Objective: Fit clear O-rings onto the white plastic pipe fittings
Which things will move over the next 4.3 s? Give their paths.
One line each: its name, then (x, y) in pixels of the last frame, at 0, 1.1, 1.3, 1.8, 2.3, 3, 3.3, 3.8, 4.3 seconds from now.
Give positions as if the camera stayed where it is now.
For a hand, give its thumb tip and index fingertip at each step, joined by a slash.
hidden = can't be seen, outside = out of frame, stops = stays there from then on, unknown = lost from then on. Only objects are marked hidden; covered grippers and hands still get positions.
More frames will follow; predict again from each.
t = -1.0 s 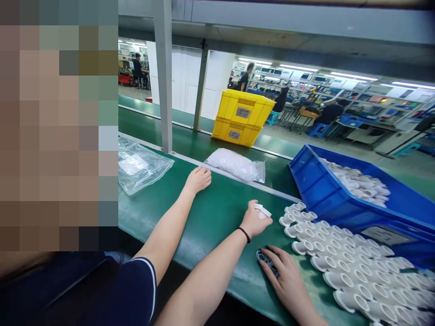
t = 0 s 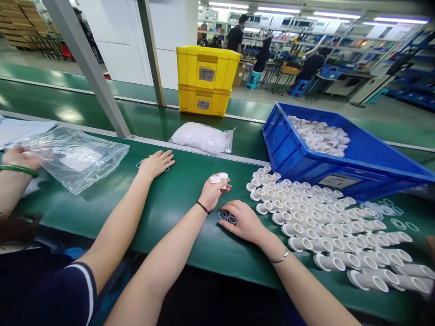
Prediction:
white plastic pipe fitting: hidden (227, 181) (226, 181) (229, 183) (240, 191) (241, 195) (239, 197) (241, 200) (242, 194)
white plastic pipe fitting: hidden (218, 181) (217, 182) (220, 183) (229, 190) (235, 194) (233, 196) (235, 200) (234, 193)
right hand: (221, 221)/(221, 211) (224, 216)/(223, 211) (226, 217)/(225, 212) (230, 212)/(226, 208) unknown

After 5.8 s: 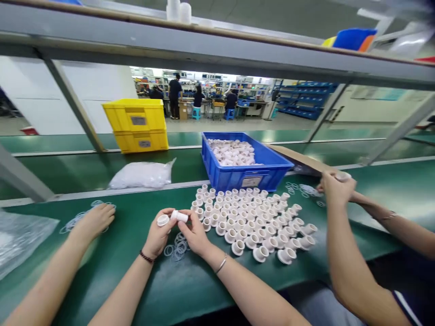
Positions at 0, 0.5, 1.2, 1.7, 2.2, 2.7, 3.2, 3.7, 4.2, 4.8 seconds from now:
white plastic pipe fitting: (179, 216) (184, 215) (189, 214) (189, 217) (196, 210) stops
left hand: (177, 219)/(174, 211) (177, 220)/(175, 214) (174, 216)/(171, 214) (176, 220)/(174, 216) (171, 215)/(167, 214) (172, 215)/(169, 213) (174, 218)/(165, 210) (172, 217)/(167, 207) (166, 221)/(164, 211) (172, 220)/(173, 212)
right hand: (181, 222)/(181, 212) (184, 223)/(186, 214) (187, 220)/(182, 216) (185, 224)/(180, 216) (176, 225)/(175, 211) (180, 222)/(177, 214) (178, 249)/(171, 238) (173, 265)/(167, 251) (161, 257)/(162, 254) (172, 240)/(170, 242)

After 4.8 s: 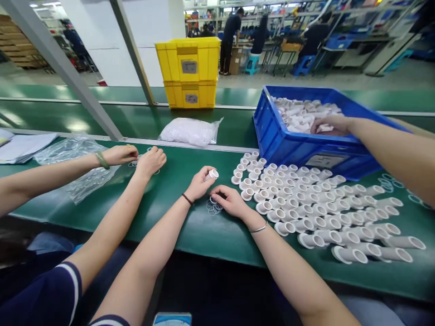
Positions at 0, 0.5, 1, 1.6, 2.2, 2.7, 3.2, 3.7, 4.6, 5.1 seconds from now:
white plastic pipe fitting: (213, 175) (215, 174) (219, 183) (221, 187) (225, 189) (224, 189) (224, 186) (225, 185) (219, 175) (225, 180)
clear O-ring: (212, 198) (214, 190) (225, 182) hidden hidden hidden hidden hidden hidden hidden
left hand: (215, 178)/(216, 172) (218, 177)/(219, 171) (222, 187)/(227, 182) (228, 190)/(228, 183) (229, 194)/(230, 186) (228, 192)/(227, 184) (228, 190)/(227, 182) (228, 190)/(228, 181) (217, 171)/(214, 173) (224, 182)/(224, 176)
right hand: (213, 195)/(211, 197) (215, 192)/(213, 195) (228, 181)/(225, 182) (228, 181)/(226, 177) (231, 179)/(225, 174) (231, 180)/(223, 177) (230, 179)/(225, 176) (232, 179)/(226, 177) (223, 185)/(227, 177) (227, 184)/(228, 177)

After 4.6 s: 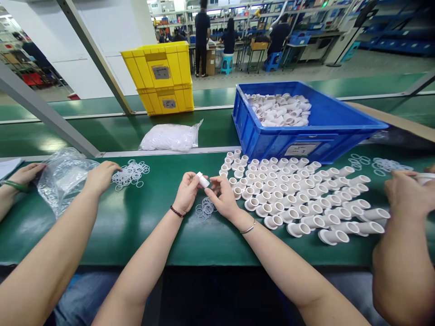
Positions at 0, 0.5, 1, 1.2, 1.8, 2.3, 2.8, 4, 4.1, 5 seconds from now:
white plastic pipe fitting: (203, 180) (210, 184) (204, 180) (213, 179) hidden hidden (223, 180) stops
left hand: (199, 176)/(197, 178) (208, 186)/(208, 180) (206, 185)/(205, 180) (208, 186)/(208, 179) (206, 186)/(208, 169) (203, 186)/(207, 173) (201, 187)/(206, 183) (202, 187)/(204, 183) (203, 186)/(204, 184) (201, 189)/(205, 190)
right hand: (207, 190)/(210, 180) (211, 188)/(211, 181) (204, 194)/(205, 182) (202, 194)/(203, 185) (205, 191)/(203, 183) (209, 187)/(208, 179) (202, 195)/(200, 189) (203, 192)/(200, 190) (203, 192)/(200, 190) (202, 193)/(199, 194)

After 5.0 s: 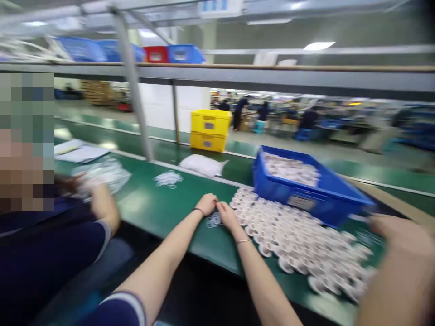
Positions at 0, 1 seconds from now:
right hand: (217, 203)/(213, 206) (202, 215)/(205, 214)

